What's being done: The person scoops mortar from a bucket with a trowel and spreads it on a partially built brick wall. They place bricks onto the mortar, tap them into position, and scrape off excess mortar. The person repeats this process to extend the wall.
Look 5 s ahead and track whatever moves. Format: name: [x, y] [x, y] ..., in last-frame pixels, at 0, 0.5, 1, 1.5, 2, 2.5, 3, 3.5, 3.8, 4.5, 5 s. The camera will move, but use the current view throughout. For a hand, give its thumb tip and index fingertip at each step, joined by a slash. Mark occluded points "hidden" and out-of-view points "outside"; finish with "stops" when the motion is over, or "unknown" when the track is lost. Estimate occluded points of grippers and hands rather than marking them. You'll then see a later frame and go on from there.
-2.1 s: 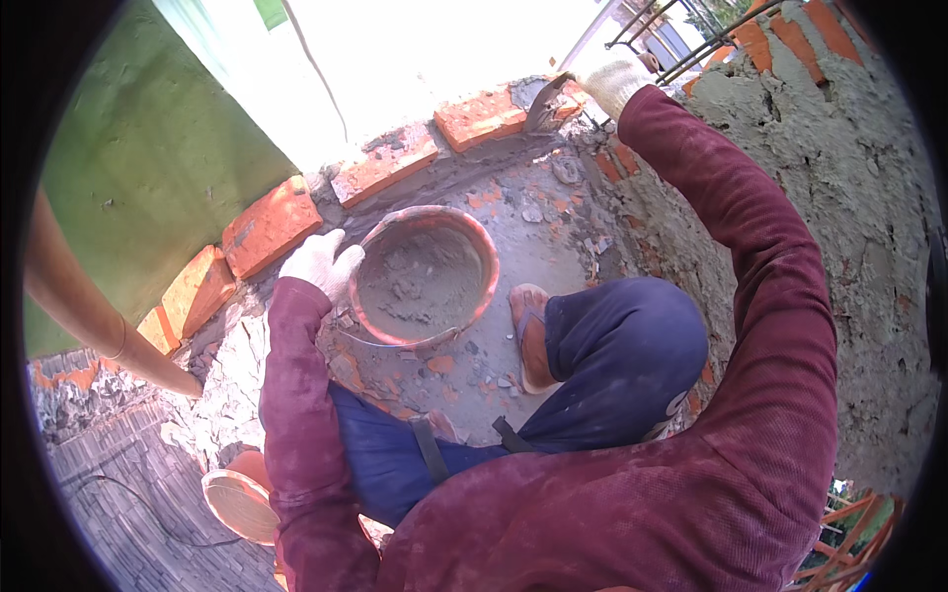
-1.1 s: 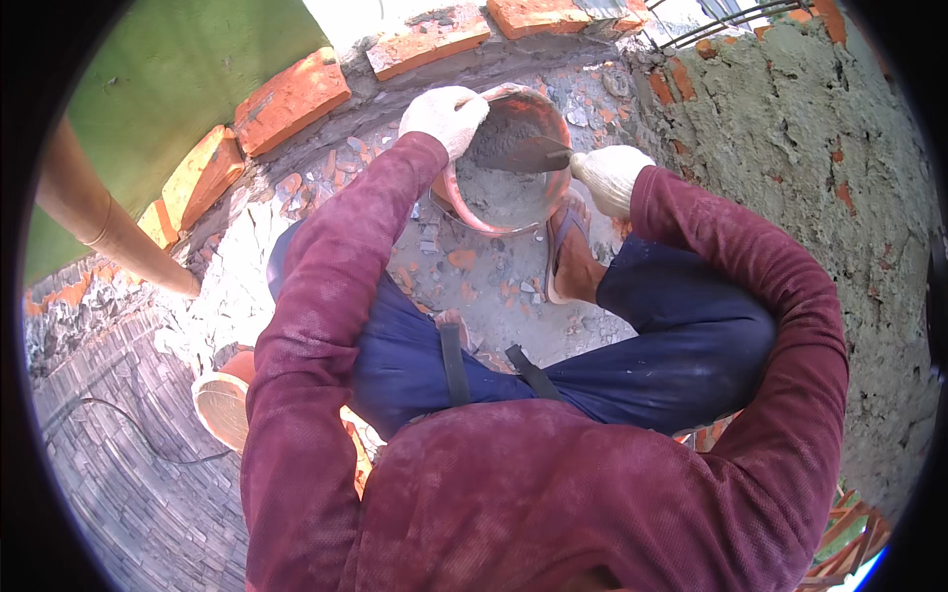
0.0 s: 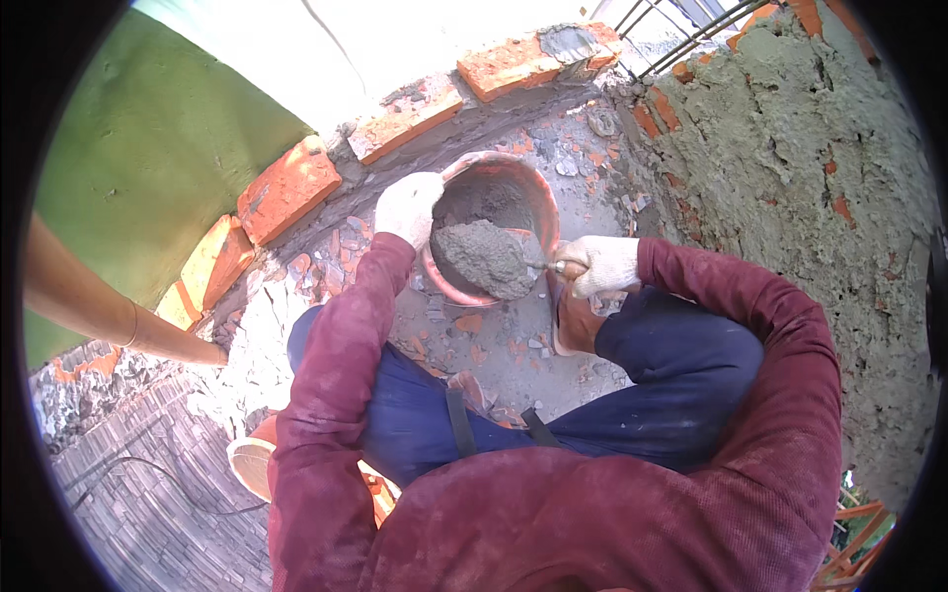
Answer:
steel trowel with wooden handle: [511, 262] [566, 85] [575, 22] [577, 65] [586, 66] [591, 68] [552, 116] [410, 160] [464, 205] [511, 184] [471, 232]
orange mortar bucket: [490, 228] [445, 231] [444, 235] [448, 223] [448, 223] [448, 223] [454, 226] [426, 209] [440, 212] [460, 216] [451, 203]
left hand: [434, 186]/[438, 182] [369, 208]/[374, 203] [364, 211]/[368, 212] [348, 154]/[330, 144] [355, 175]/[352, 163] [366, 211]/[353, 222] [380, 233]/[368, 250] [381, 169]/[376, 185] [405, 171]/[399, 178] [454, 162]/[433, 174] [423, 160]/[407, 179]
right hand: [578, 295]/[580, 283] [562, 139]/[566, 139] [574, 56]/[554, 57] [603, 87]/[581, 104] [623, 87]/[607, 106] [626, 102]/[623, 123] [642, 151]/[626, 122] [468, 163]/[455, 151] [505, 195]/[507, 183] [574, 188]/[567, 187] [549, 238]/[522, 230]

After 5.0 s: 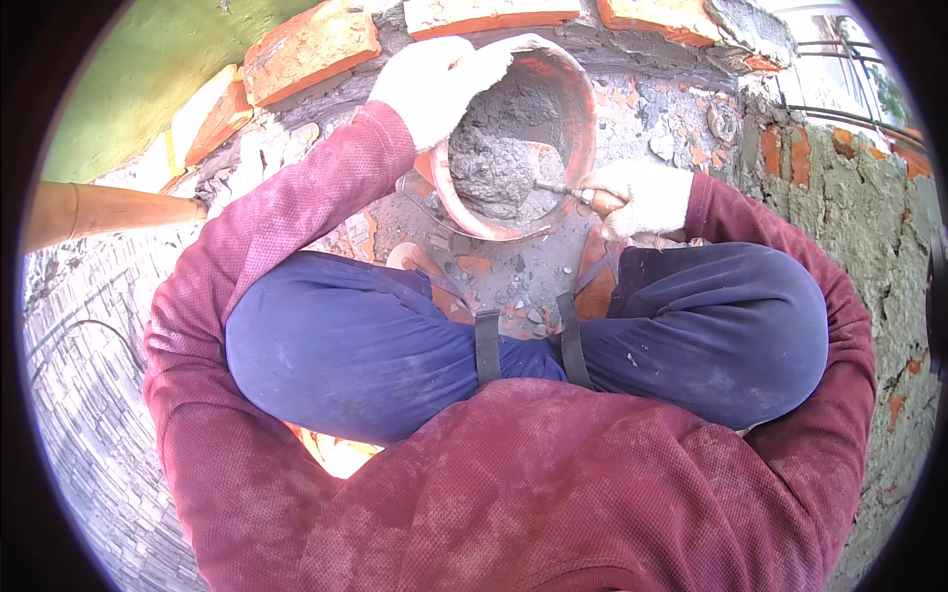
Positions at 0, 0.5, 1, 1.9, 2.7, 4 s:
steel trowel with wooden handle: [521, 178] [665, 51] [767, 31] [759, 65] [769, 74] [538, 192]
orange mortar bucket: [511, 139] [494, 122] [490, 124] [504, 127] [497, 129] [523, 136]
left hand: [498, 69]/[468, 83] [417, 56]/[419, 73] [416, 67]/[409, 89] [475, 83]/[448, 100] [460, 63]/[444, 89] [512, 63]/[492, 74]
right hand: [610, 230]/[582, 203] [775, 170]/[749, 137] [799, 128]/[797, 117] [795, 126]/[797, 151] [814, 179]/[821, 164] [621, 240]/[628, 232]

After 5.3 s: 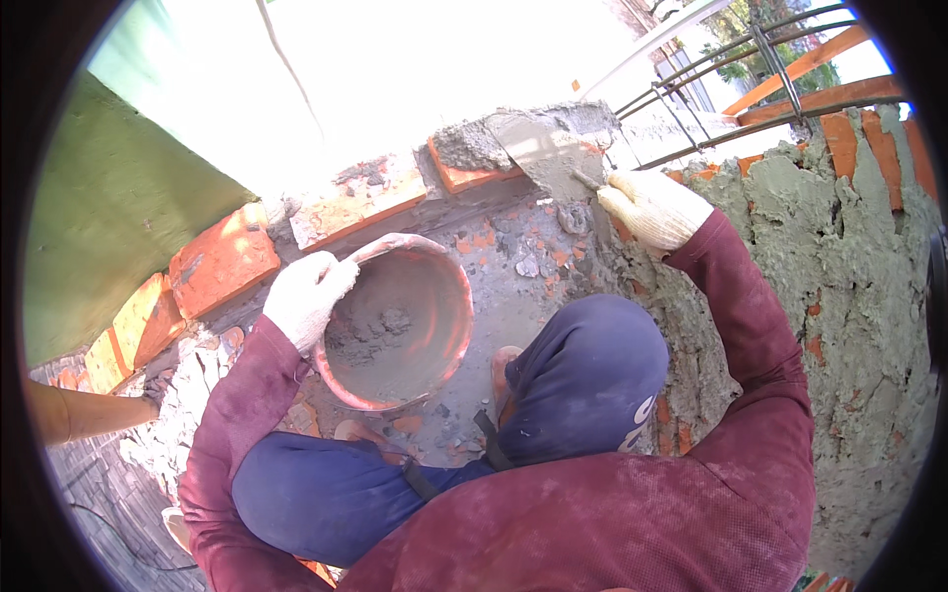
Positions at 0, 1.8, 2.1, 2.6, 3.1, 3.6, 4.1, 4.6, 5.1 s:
steel trowel with wooden handle: [554, 158] [539, 150] [505, 180] [577, 161] [606, 249] [536, 305] [519, 310] stops
orange mortar bucket: [391, 323] [376, 329] [339, 335] [316, 344] [428, 310] [525, 296] [493, 255] [467, 232] [447, 162]
left hand: [351, 268]/[341, 288] [325, 285]/[315, 303] [278, 296]/[272, 307] [274, 311]/[270, 313] [393, 282]/[376, 289] [494, 261]/[481, 267] [468, 224]/[456, 229] [449, 210]/[439, 204] [445, 182]/[417, 169]
right hand: [622, 212]/[614, 205] [587, 214]/[590, 201] [548, 227]/[554, 220] [589, 208]/[587, 211] [646, 312]/[648, 301] [596, 347]/[600, 329] outside [464, 576]/[475, 579] [433, 579]/[421, 577]

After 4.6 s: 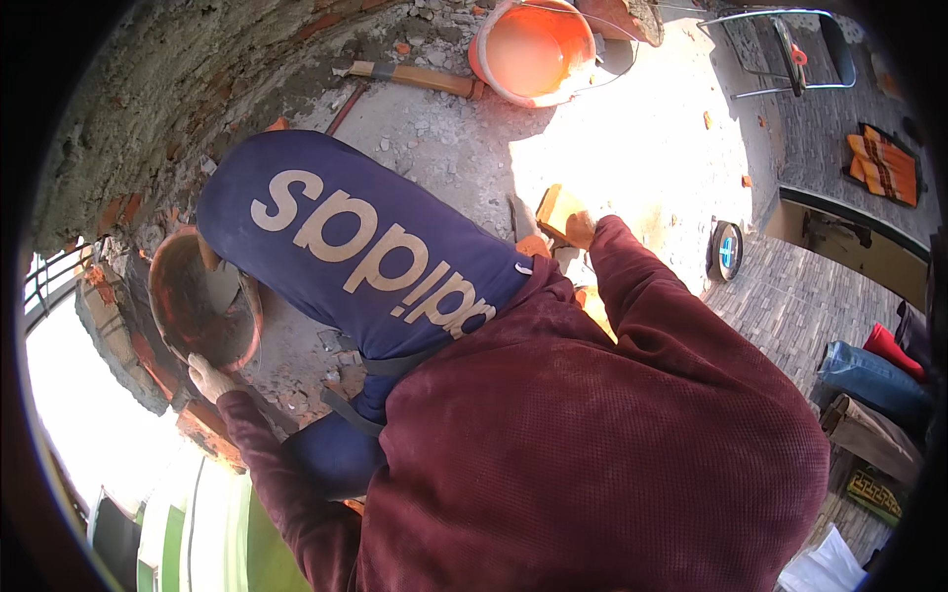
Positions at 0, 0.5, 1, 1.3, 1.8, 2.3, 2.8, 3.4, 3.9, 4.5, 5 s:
orange mortar bucket: [203, 302] [167, 360] [178, 347] [189, 319] stops
whole red clay brick: [533, 249] [533, 249] [521, 250] [569, 144] [83, 261] [115, 413] [82, 439] [80, 344] [76, 339] [81, 362] [83, 369]
left hand: [189, 354]/[193, 350] [176, 373]/[183, 383] [176, 366]/[181, 373] [182, 364]/[177, 377] [137, 272]/[68, 334] [139, 439]/[133, 414] unknown
right hand: [574, 209]/[584, 192] [562, 259]/[561, 267] [504, 240]/[524, 247] [572, 125]/[574, 99] unknown

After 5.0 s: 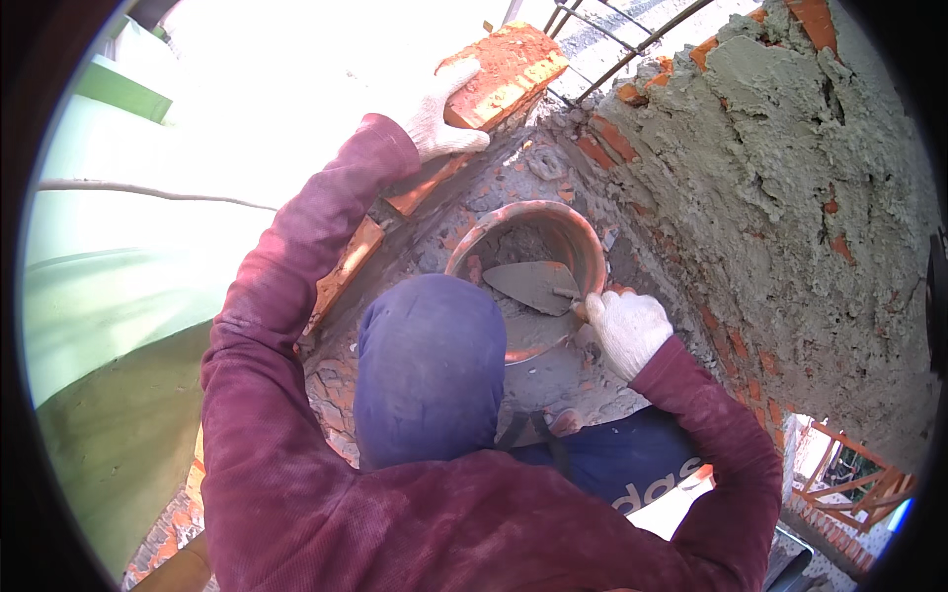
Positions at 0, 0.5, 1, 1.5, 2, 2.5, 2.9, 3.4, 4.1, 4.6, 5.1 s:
steel trowel with wooden handle: [539, 287] [613, 46] outside outside [527, 4] outside outside [510, 32] [470, 22] [627, 135] [501, 131]
left hand: [480, 137]/[470, 68] [465, 126]/[479, 77] [491, 174]/[507, 114] [520, 180]/[509, 117] [515, 172]/[506, 115] [508, 132]/[514, 108] [516, 125]/[527, 111] [523, 126]/[528, 118] [523, 118]/[523, 115] [454, 115]/[489, 78] [421, 106]/[470, 79]
right hand: [601, 326]/[593, 307] [665, 185]/[673, 122] [608, 121]/[611, 50] [625, 132]/[643, 67] [588, 139]/[589, 71] [603, 122]/[604, 52] [637, 78]/[598, 14] outside/[542, 7] [559, 4]/[503, 12] [686, 255]/[668, 225] [500, 178]/[478, 193]

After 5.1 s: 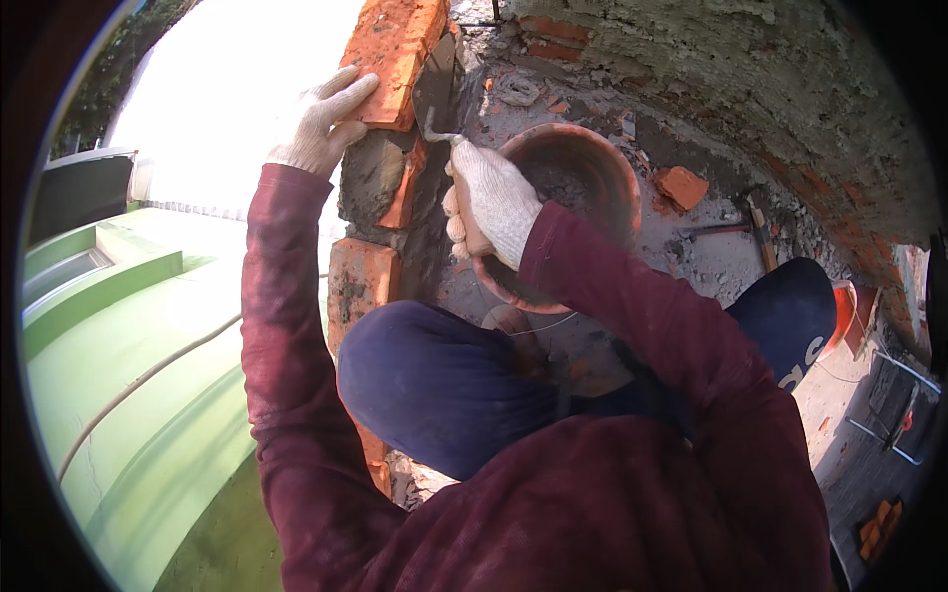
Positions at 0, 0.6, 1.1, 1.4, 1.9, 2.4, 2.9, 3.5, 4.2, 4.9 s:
steel trowel with wooden handle: [437, 96] [578, 179] [562, 226] [474, 196] [515, 198] [542, 183] [557, 290] [545, 284] [354, 172] [380, 219]
orange mortar bucket: [570, 200] [570, 200] [538, 300] [528, 322] [532, 329] [545, 348] [534, 375] [498, 342] [499, 366] [532, 378]
whole red clay brick: [393, 56] [370, 88] stops
left hand: [353, 127]/[372, 76] [486, 284]/[454, 272] [472, 255]/[473, 262] [454, 234]/[459, 246] [491, 234]/[488, 249] [507, 252]/[497, 260] [502, 283]/[497, 281] [454, 311]/[462, 305] [493, 314]/[492, 320] [523, 306]/[511, 314]
right hand: [458, 142]/[450, 168] [674, 196]/[657, 175] [644, 201]/[604, 189] [549, 182]/[532, 170] [597, 217]/[575, 192] [618, 213]/[609, 205] [630, 288]/[623, 279] [658, 265]/[633, 255] [480, 182]/[450, 153] [482, 273]/[466, 232]

